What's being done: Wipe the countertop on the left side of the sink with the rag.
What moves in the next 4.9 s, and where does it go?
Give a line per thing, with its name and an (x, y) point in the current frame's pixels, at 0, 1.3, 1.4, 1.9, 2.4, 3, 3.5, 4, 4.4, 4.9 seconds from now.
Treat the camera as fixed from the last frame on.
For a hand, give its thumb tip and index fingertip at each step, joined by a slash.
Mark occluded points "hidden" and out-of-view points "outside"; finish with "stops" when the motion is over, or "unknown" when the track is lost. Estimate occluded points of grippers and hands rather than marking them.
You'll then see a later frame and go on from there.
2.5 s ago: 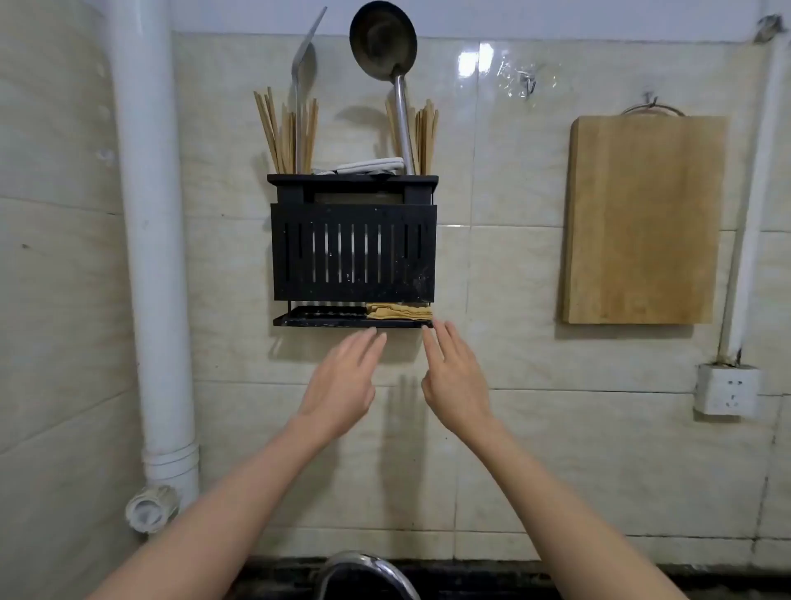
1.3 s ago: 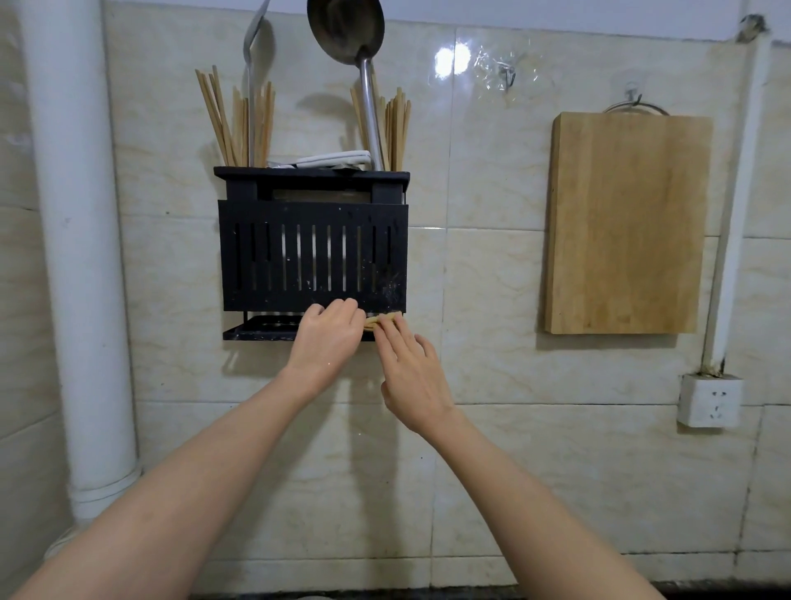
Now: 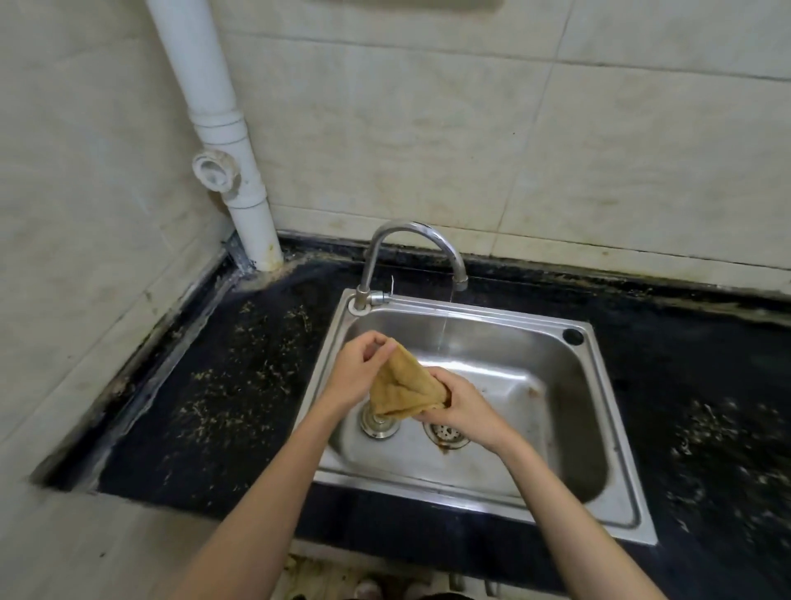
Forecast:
yellow rag: (403, 385) (323, 279) (307, 288) (304, 302) (283, 337) (292, 309) (248, 337) (232, 348) (265, 317) (276, 390)
left hand: (394, 342)/(397, 351) (215, 457)/(198, 434) (212, 473)/(191, 455) (209, 463)/(178, 470) stops
right hand: (412, 417)/(407, 380) (313, 286)/(313, 287) (304, 297)/(308, 280) (293, 306)/(304, 287) (271, 357)/(269, 338) (279, 326)/(277, 306) (240, 358)/(230, 341) (225, 371)/(208, 353) (255, 336)/(250, 315) (273, 416)/(265, 404)

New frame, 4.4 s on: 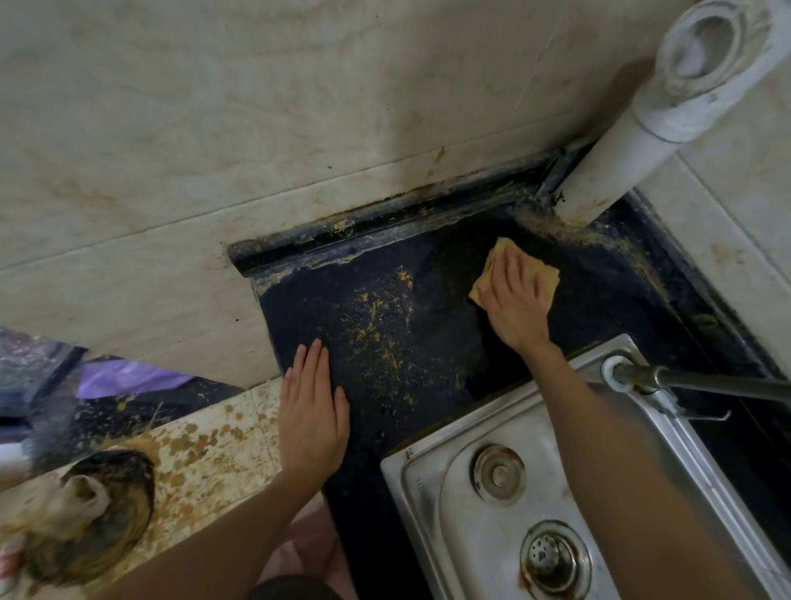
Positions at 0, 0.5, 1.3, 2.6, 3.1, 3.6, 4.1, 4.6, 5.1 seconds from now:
yellow rag: (514, 278) (452, 376) (537, 318) (415, 286) (384, 294) (343, 304) (432, 327) (426, 342) (397, 361)
left hand: (338, 381)/(321, 350) (337, 382)/(320, 351) (336, 382)/(320, 349) (269, 368)/(268, 327) (264, 383)/(271, 335) (269, 382)/(272, 341) (272, 402)/(278, 355) (269, 392)/(282, 346) (272, 373)/(287, 337)
right hand: (484, 283)/(499, 254) (425, 395)/(427, 363) (506, 316)/(523, 290) (383, 293)/(396, 260) (355, 304)/(365, 268) (311, 319)/(318, 280) (399, 334)/(417, 301) (388, 346)/(417, 311) (349, 366)/(378, 331)

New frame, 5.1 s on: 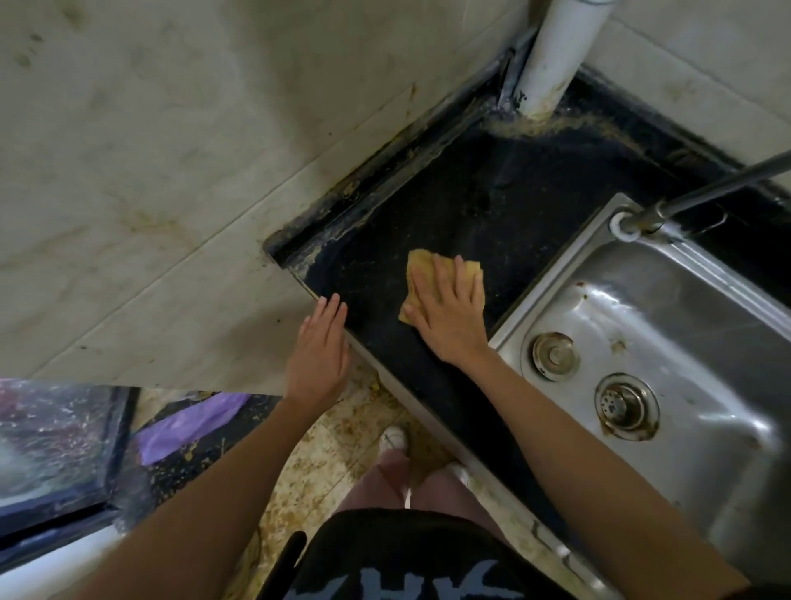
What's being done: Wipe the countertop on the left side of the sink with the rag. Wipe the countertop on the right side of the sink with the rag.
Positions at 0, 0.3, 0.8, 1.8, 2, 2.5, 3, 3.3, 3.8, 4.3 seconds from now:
yellow rag: (442, 287) (398, 299) (387, 307) (476, 250) (443, 227) (419, 346) (509, 467) (688, 587) outside outside
left hand: (346, 336)/(341, 307) (345, 339)/(340, 311) (345, 339)/(340, 307) (380, 320)/(369, 294) (374, 311)/(366, 283) (385, 333)/(377, 304) (454, 425)/(452, 388) (605, 537)/(599, 486) outside outside
right hand: (407, 305)/(414, 272) (366, 320)/(373, 282) (356, 332)/(365, 292) (442, 256)/(459, 224) (409, 237)/(420, 205) (389, 380)/(384, 346) (501, 487)/(481, 463) outside/(701, 569) outside outside

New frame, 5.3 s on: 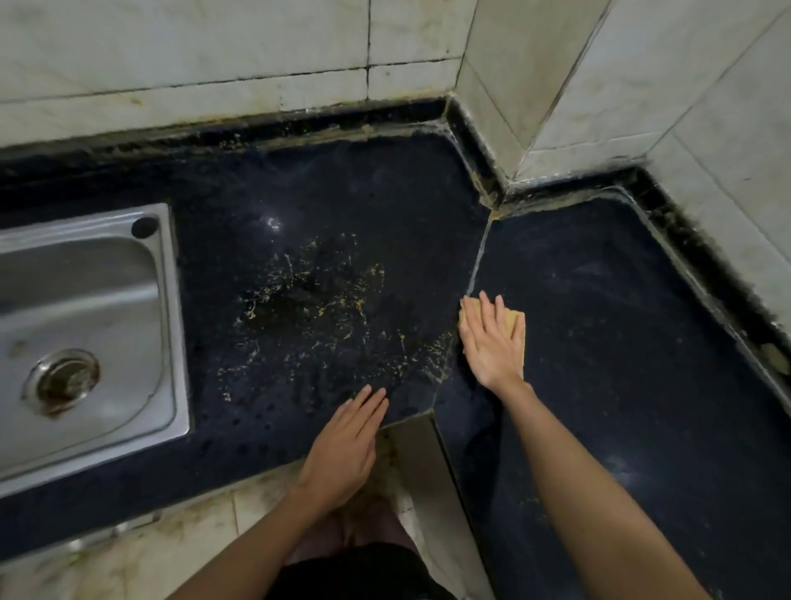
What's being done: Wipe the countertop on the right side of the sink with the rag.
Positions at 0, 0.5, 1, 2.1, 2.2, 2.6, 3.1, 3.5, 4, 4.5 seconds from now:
yellow rag: (494, 334) (456, 334) (454, 334) (412, 365) (441, 321) (373, 369) (355, 378) (380, 355) (359, 375) (437, 298)
left hand: (373, 438)/(378, 409) (370, 436)/(380, 400) (370, 435)/(380, 398) (299, 430)/(301, 396) (294, 434)/(297, 399) (275, 445)/(277, 411) (276, 446)/(276, 410) (277, 447)/(277, 412) (274, 453)/(281, 419) (237, 402)/(232, 373)
right hand: (466, 324)/(470, 297) (433, 337)/(425, 312) (429, 341)/(419, 316) (387, 374)/(380, 347) (414, 320)/(412, 296) (340, 380)/(340, 349) (321, 391)/(324, 356) (340, 361)/(348, 325) (324, 384)/(327, 347) (410, 295)/(417, 270)

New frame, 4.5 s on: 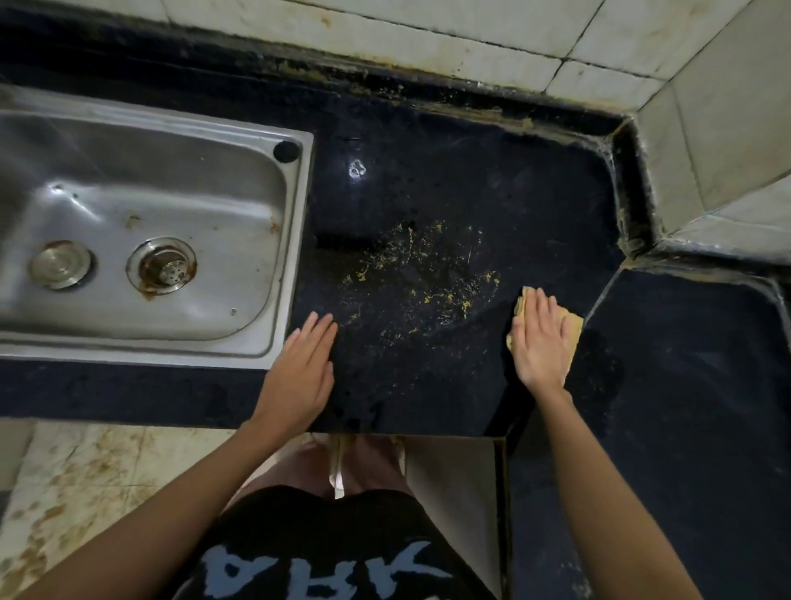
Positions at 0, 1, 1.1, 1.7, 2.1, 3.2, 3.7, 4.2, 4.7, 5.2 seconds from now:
yellow rag: (545, 329) (484, 301) (477, 317) (455, 309) (405, 332) (462, 251) (420, 233) (370, 275) (365, 295) (351, 240)
left hand: (331, 359)/(329, 327) (310, 312)/(305, 288) (310, 312)/(305, 288) (310, 311)/(303, 289) (309, 312)/(303, 290) (310, 310)/(303, 290) (310, 311)/(305, 290) (310, 312)/(305, 290) (310, 311)/(306, 289) (294, 323)/(294, 298)
right hand: (520, 316)/(532, 291) (459, 306)/(458, 276) (453, 329)/(444, 299) (433, 318)/(424, 295) (381, 359)/(367, 328) (455, 258)/(449, 239) (416, 238)/(404, 219) (378, 297)/(355, 285) (364, 318)/(340, 302) (343, 252)/(329, 230)

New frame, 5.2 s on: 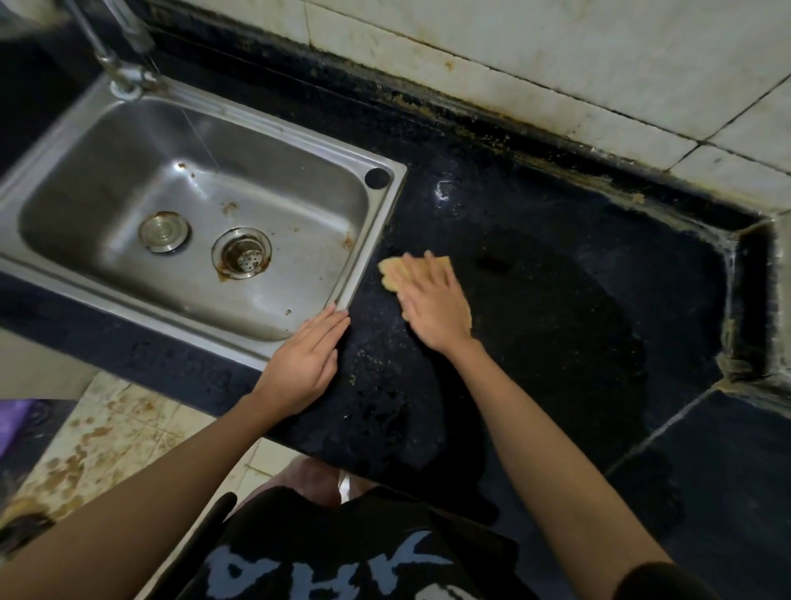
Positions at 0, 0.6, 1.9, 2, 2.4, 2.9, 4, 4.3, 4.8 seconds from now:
yellow rag: (414, 278) (397, 279) (399, 404) (435, 409) (357, 412) (334, 430) outside outside outside
left hand: (336, 349)/(343, 321) (319, 366)/(332, 343) (297, 383)/(315, 352) (295, 386)/(313, 355) (297, 389)/(320, 360) (296, 382)/(320, 359) (453, 550)/(482, 531) outside outside
right hand: (403, 289)/(395, 263) (384, 291)/(379, 266) (383, 422)/(386, 389) (417, 417)/(426, 386) (349, 436)/(345, 403) (330, 461)/(314, 432) outside outside outside

